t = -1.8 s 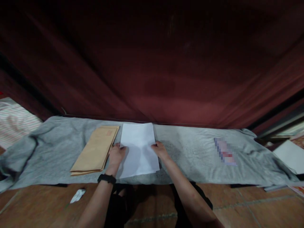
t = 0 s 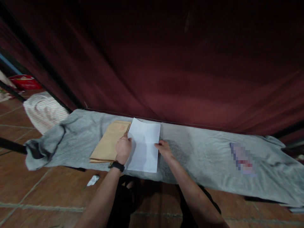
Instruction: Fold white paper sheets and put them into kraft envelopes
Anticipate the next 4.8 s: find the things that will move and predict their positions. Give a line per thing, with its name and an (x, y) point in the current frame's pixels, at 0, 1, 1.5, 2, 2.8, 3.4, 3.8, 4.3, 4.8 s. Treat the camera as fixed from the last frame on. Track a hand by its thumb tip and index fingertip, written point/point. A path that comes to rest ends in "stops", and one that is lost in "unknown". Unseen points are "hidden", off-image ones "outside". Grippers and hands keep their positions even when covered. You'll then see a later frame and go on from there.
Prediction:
white paper sheet: hidden (143, 145) (166, 141) (177, 149) (178, 147) (178, 147) (178, 147) (178, 147) (180, 145)
left hand: (129, 139)/(127, 135) (140, 145)/(136, 137) (145, 137)/(141, 132) (163, 148)/(163, 138) (172, 144)/(171, 138) (176, 147)/(168, 137) (180, 167)/(179, 154) (167, 172)/(176, 162) (172, 158)/(170, 159)
right hand: (155, 145)/(155, 147) (159, 145)/(158, 145) (183, 140)/(183, 140) (195, 146)/(195, 144) (177, 149)/(178, 141) (186, 144)/(188, 137) (186, 147)/(187, 139) (187, 152)/(185, 145) (200, 160)/(189, 153)

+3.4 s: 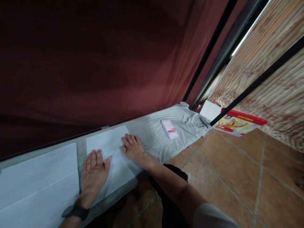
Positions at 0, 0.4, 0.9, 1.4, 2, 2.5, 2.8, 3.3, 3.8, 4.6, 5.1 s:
white paper sheet: (112, 157) (112, 157) (112, 157) (110, 156) (113, 161) (113, 150) (113, 148) stops
left hand: (109, 160)/(98, 153) (121, 178)/(118, 163) (107, 196)/(118, 174) (101, 181)/(104, 179) (99, 186)/(102, 179) (96, 159)/(95, 166) (95, 156)/(95, 162) (95, 154)/(92, 156) (95, 154)/(93, 155) (113, 152)/(108, 144) (112, 154)/(102, 147)
right hand: (121, 148)/(123, 138) (120, 152)/(121, 141) (124, 157)/(121, 149) (140, 155)/(127, 156) unknown

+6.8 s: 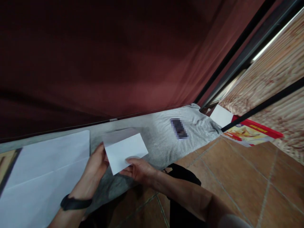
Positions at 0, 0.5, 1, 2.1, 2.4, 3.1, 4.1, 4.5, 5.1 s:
left hand: (109, 144)/(111, 142) (116, 149)/(113, 143) (114, 148)/(112, 142) (109, 153)/(104, 148) (127, 144)/(123, 136) (121, 147)/(112, 140) (117, 152)/(112, 142) (119, 156)/(113, 145) (117, 154)/(115, 144)
right hand: (125, 160)/(125, 158) (114, 182)/(110, 190) (126, 148)/(124, 139) (120, 153)/(120, 141) (123, 153)/(120, 142) (131, 142)/(132, 132) (128, 148)/(128, 137) (129, 147)/(129, 137) (121, 159)/(121, 147)

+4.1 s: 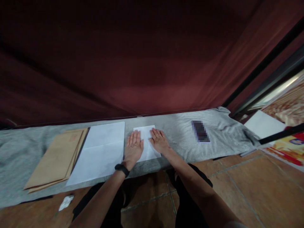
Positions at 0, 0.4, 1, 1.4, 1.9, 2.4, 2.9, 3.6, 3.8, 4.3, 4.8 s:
left hand: (142, 141)/(139, 133) (143, 145)/(139, 136) (142, 143)/(141, 134) (146, 142)/(141, 134) (144, 141)/(140, 133) (144, 138)/(140, 130) (145, 161)/(142, 148) (143, 156)/(146, 148) (147, 144)/(146, 136) (144, 160)/(141, 146) (139, 161)/(145, 150)
right hand: (150, 140)/(151, 131) (151, 139)/(152, 131) (144, 147)/(145, 138) (146, 145)/(147, 136) (154, 140)/(155, 132) (152, 144)/(152, 135) (153, 144)/(154, 135) (147, 146)/(147, 137) (148, 147)/(147, 138) (156, 143)/(153, 136) (161, 150)/(153, 142)

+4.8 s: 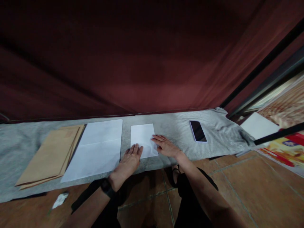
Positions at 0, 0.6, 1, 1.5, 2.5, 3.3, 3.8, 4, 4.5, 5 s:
left hand: (136, 159)/(142, 148) (136, 152)/(137, 149) (134, 143)/(132, 145) (133, 139)/(131, 145) (132, 136)/(131, 138) (132, 136)/(130, 138) (132, 135)/(130, 138) (132, 135)/(128, 136) (146, 136)/(141, 130) (142, 137)/(134, 130)
right hand: (159, 149)/(151, 141) (156, 147)/(151, 146) (155, 139)/(155, 143) (155, 136)/(154, 139) (154, 134)/(154, 131) (148, 134)/(148, 129) (142, 139)/(143, 131) (142, 139)/(142, 131) (145, 139)/(143, 131) (151, 135)/(152, 127)

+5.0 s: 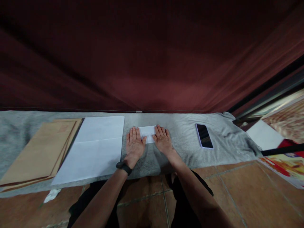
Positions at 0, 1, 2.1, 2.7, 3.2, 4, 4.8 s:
white paper sheet: (146, 135) (146, 135) (146, 136) (144, 131) (149, 142) stops
right hand: (154, 136)/(156, 128) (153, 136)/(154, 127) (151, 132)/(151, 126) (154, 135)/(149, 134) (161, 147)/(154, 146) (153, 135)/(152, 130) (143, 144)/(144, 135)

